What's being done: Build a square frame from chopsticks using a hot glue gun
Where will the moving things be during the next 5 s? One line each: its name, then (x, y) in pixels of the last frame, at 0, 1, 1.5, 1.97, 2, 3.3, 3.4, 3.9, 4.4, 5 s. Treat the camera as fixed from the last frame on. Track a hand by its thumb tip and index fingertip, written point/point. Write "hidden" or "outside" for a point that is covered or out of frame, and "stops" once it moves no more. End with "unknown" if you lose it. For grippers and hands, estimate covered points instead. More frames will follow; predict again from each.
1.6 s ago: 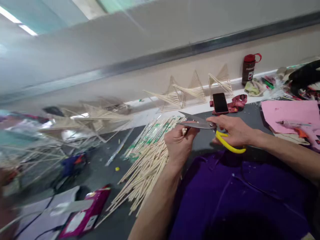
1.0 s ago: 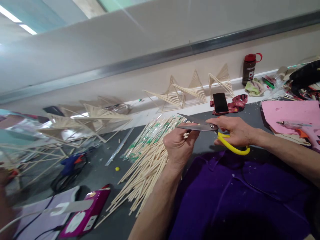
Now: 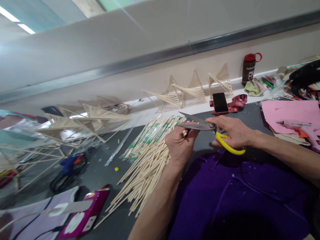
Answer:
left hand: (195, 127)/(197, 127) (197, 127)/(198, 129) (195, 126)/(197, 125) (196, 126)/(197, 126) (195, 126)/(197, 127) (196, 127)/(198, 126) (195, 126)/(198, 127) (197, 126)/(200, 127) (202, 129)/(201, 137) (201, 130)/(200, 130)
right hand: (212, 144)/(205, 123) (215, 138)/(205, 125) (211, 144)/(206, 123) (211, 145)/(205, 124) (211, 145)/(205, 124) (211, 146)/(206, 123) (212, 146)/(205, 124) (218, 136)/(209, 125) (219, 135)/(210, 122) (216, 142)/(208, 123)

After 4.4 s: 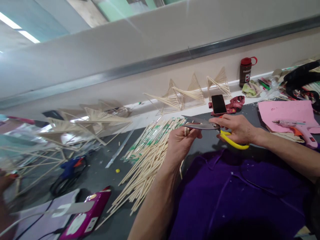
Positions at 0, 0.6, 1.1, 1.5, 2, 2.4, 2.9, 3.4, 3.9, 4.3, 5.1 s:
yellow-handled scissors: (218, 127) (217, 129) (216, 129) (216, 128) (218, 125) (217, 128) (219, 127) (221, 117) (220, 114) (219, 116) (222, 103)
small bunch of wooden chopsticks: (186, 132) (183, 133) (188, 134) (188, 135) (180, 131) (183, 132) (185, 131) (198, 139) (202, 130) (208, 128) (216, 139)
left hand: (201, 129)/(200, 136) (200, 130)/(200, 130) (200, 128)/(202, 128) (203, 130)/(206, 131) (195, 125)/(197, 127) (197, 127)/(196, 136) (201, 125)/(200, 128) (198, 121)/(202, 124) (204, 113)/(208, 118) (217, 122)/(217, 132) (232, 133)/(233, 146)
right hand: (218, 134)/(209, 122) (215, 141)/(207, 123) (212, 146)/(208, 123) (213, 145)/(210, 128) (215, 140)/(210, 121) (216, 146)/(209, 122) (216, 138)/(211, 126) (219, 128)/(217, 118) (218, 125)/(216, 116) (216, 127)/(215, 117) (221, 123)/(216, 108)

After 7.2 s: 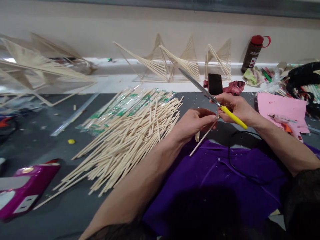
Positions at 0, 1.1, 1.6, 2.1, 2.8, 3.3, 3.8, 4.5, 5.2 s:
yellow-handled scissors: (216, 102) (213, 110) stops
small bunch of wooden chopsticks: (204, 137) (190, 101) (193, 103) (190, 101) (192, 100) (192, 103) (192, 105) (192, 102) (191, 105)
left hand: (218, 119)/(217, 120) (191, 106)/(190, 104) (196, 107)/(192, 107) (192, 106)/(191, 106) (195, 104)/(191, 104) (198, 105)/(196, 107) (196, 106)/(198, 109) (198, 108)/(195, 105) (198, 106)/(196, 109)
right hand: (215, 117)/(211, 106) (209, 125)/(206, 104) (208, 127)/(204, 103) (208, 125)/(203, 108) (213, 118)/(208, 106) (207, 126)/(206, 103) (207, 126)/(205, 105) (210, 119)/(206, 108) (207, 127)/(204, 105)

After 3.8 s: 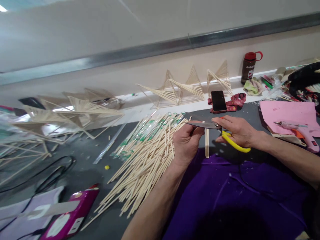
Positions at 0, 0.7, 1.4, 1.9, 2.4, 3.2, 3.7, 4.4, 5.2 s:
left hand: (202, 126)/(205, 128) (204, 127)/(201, 125) (204, 126)/(203, 128) (202, 127)/(202, 129) (201, 125)/(201, 127) (204, 125)/(202, 136) (205, 125)/(201, 128) (202, 127)/(202, 129) (203, 125)/(200, 127)
right hand: (215, 141)/(211, 122) (217, 134)/(213, 124) (214, 143)/(210, 122) (222, 131)/(213, 124) (214, 139)/(211, 121) (215, 142)/(212, 124) (213, 142)/(212, 122) (214, 145)/(210, 124) (213, 142)/(212, 123)

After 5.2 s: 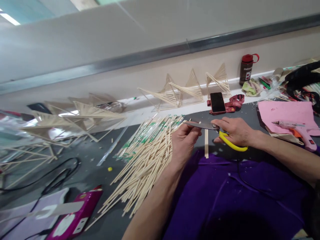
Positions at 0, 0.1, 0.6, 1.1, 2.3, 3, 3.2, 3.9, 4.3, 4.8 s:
small bunch of wooden chopsticks: (197, 125) (197, 125) (198, 128) (198, 125) (199, 128) (200, 128) (200, 128) (196, 145) (192, 150) (199, 131)
left hand: (202, 126)/(199, 128) (201, 126)/(199, 129) (204, 129)/(202, 135) (204, 129)/(202, 129) (204, 129)/(202, 139) (204, 129)/(205, 130) (204, 129)/(206, 129) (204, 126)/(204, 129) (207, 132)/(203, 130) (206, 130)/(202, 132)
right hand: (212, 143)/(211, 124) (213, 144)/(210, 123) (214, 144)/(210, 125) (213, 143)/(211, 125) (213, 145)/(210, 127) (217, 143)/(213, 126) (216, 144)/(213, 126) (214, 143)/(212, 134) (215, 143)/(210, 133) (214, 144)/(210, 124)

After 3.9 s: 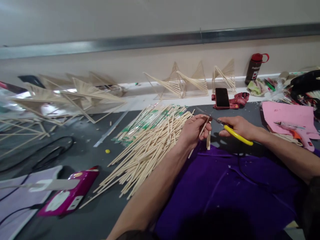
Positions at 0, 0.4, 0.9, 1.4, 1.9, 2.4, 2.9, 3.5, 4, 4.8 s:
small bunch of wooden chopsticks: (200, 135) (196, 139) (205, 121) (207, 121) (208, 122) stops
left hand: (210, 117)/(209, 121) (213, 123)/(208, 121) (213, 121)/(208, 122) (209, 122)/(209, 125) (212, 123)/(212, 128) (213, 123)/(210, 126) (212, 124)/(210, 126) (213, 123)/(210, 130) (213, 122)/(208, 125) (212, 125)/(211, 129)
right hand: (218, 135)/(215, 127) (218, 136)/(214, 126) (218, 137)/(215, 117) (217, 138)/(214, 119) (217, 141)/(214, 121) (216, 139)/(214, 121) (216, 140)/(214, 119) (216, 142)/(213, 123) (218, 139)/(214, 121) (215, 143)/(211, 122)

